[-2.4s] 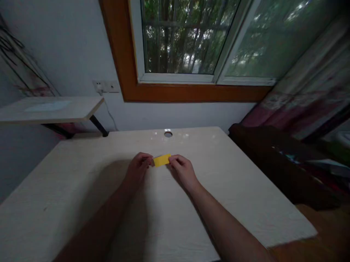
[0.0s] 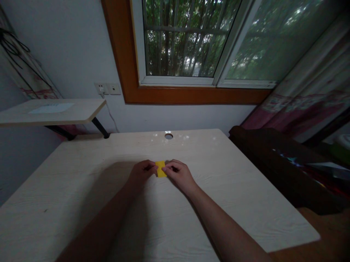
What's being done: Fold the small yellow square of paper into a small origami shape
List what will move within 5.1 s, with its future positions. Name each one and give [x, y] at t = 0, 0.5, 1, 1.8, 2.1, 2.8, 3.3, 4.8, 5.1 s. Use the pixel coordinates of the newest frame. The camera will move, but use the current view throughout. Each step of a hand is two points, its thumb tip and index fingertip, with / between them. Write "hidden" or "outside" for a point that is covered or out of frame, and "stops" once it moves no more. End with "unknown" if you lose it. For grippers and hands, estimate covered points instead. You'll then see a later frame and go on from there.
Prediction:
right hand: [165, 168]/[165, 171] [165, 167]/[164, 170] [163, 168]/[165, 172] [163, 170]/[163, 172] [165, 167]/[164, 170] [165, 168]/[163, 170] [166, 166]/[164, 168] [173, 163]/[170, 163] [166, 165]/[165, 167]

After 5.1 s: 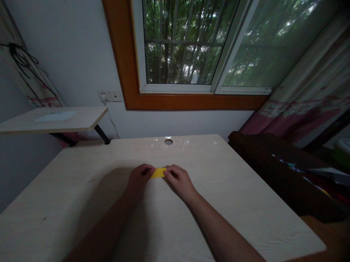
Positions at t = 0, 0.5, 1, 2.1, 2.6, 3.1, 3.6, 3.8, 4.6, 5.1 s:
small yellow origami paper: [159, 173] [160, 175] [166, 169] [161, 174] [161, 175] [161, 170] [162, 170] [163, 170] [160, 173] [160, 173]
left hand: [154, 169]/[155, 171] [156, 173]/[157, 176] [150, 168]/[152, 170] [160, 179]/[163, 168] [161, 180]/[165, 168] [160, 178]/[161, 166] [162, 178]/[161, 165] [161, 178]/[160, 165] [157, 172]/[156, 164] [156, 171]/[155, 162]
right hand: [167, 172]/[165, 174] [166, 172]/[165, 176] [173, 167]/[172, 171] [169, 170]/[167, 173] [168, 170]/[166, 173] [165, 175]/[165, 171] [165, 173]/[164, 172] [166, 172]/[165, 173] [166, 174]/[168, 178] [169, 169]/[168, 173]

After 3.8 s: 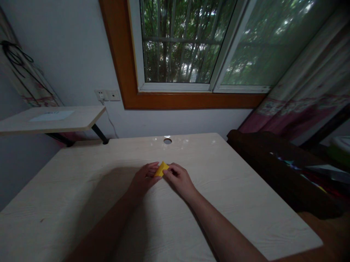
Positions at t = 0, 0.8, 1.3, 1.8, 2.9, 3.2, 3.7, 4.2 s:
left hand: [160, 177]/[159, 164] [156, 172]/[155, 164] [155, 171]/[154, 161] [153, 169]/[150, 159] [152, 169]/[155, 166] [158, 177]/[156, 169] [158, 174]/[149, 171] [159, 177]/[154, 172]
right hand: [165, 171]/[164, 172] [165, 173]/[167, 178] [168, 169]/[167, 172] [170, 166]/[169, 165] [167, 171]/[163, 169] [168, 169]/[165, 168] [165, 173]/[167, 172] [165, 173]/[165, 165]

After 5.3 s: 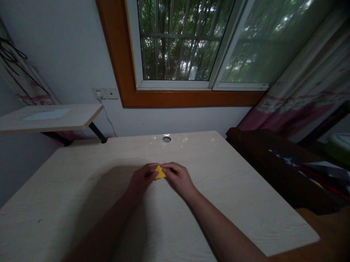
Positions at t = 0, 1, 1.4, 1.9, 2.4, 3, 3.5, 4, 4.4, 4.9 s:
left hand: [158, 173]/[158, 166] [156, 173]/[156, 168] [156, 171]/[155, 167] [157, 173]/[156, 169] [159, 176]/[158, 170] [159, 175]/[158, 171] [159, 175]/[157, 171] [159, 175]/[156, 168] [158, 173]/[156, 171] [159, 175]/[157, 175]
right hand: [164, 170]/[161, 168] [162, 172]/[161, 170] [162, 173]/[163, 169] [163, 171]/[164, 172] [164, 171]/[165, 172] [163, 172]/[164, 173] [164, 171]/[165, 172] [164, 172]/[165, 172] [164, 172]/[167, 161] [164, 171]/[166, 162]

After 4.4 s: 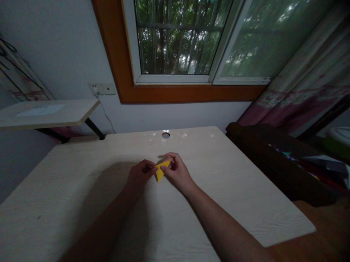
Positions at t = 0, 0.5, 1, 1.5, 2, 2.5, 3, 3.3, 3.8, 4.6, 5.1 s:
small yellow origami paper: [161, 170] [162, 173] [162, 172] [161, 171] [161, 171] [160, 170] [157, 177] [157, 176] [152, 168] [155, 172] [162, 166]
left hand: [157, 169]/[155, 167] [158, 171]/[156, 171] [157, 170]/[155, 172] [157, 169]/[154, 171] [157, 170]/[156, 172] [157, 169]/[155, 171] [158, 170]/[157, 170] [156, 168]/[155, 170] [149, 162]/[150, 163] [155, 165]/[154, 167] [155, 164]/[156, 171]
right hand: [163, 167]/[165, 156] [163, 166]/[165, 157] [172, 158]/[176, 151] [165, 163]/[164, 165] [164, 163]/[163, 166] [163, 165]/[162, 169] [158, 171]/[160, 176] [158, 171]/[159, 174] [161, 169]/[161, 171] [158, 170]/[157, 172] [162, 165]/[164, 169]

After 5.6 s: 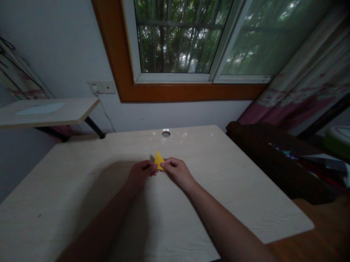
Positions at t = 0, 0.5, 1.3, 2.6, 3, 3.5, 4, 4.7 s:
small yellow origami paper: [159, 162] [157, 161] [154, 167] [152, 165] [147, 161] [153, 166] [151, 165] [159, 162]
left hand: [157, 166]/[157, 169] [156, 164]/[155, 168] [155, 164]/[156, 166] [154, 163]/[154, 163] [148, 159]/[149, 159] [154, 163]/[153, 167] [149, 159]/[148, 164] [150, 159]/[154, 163]

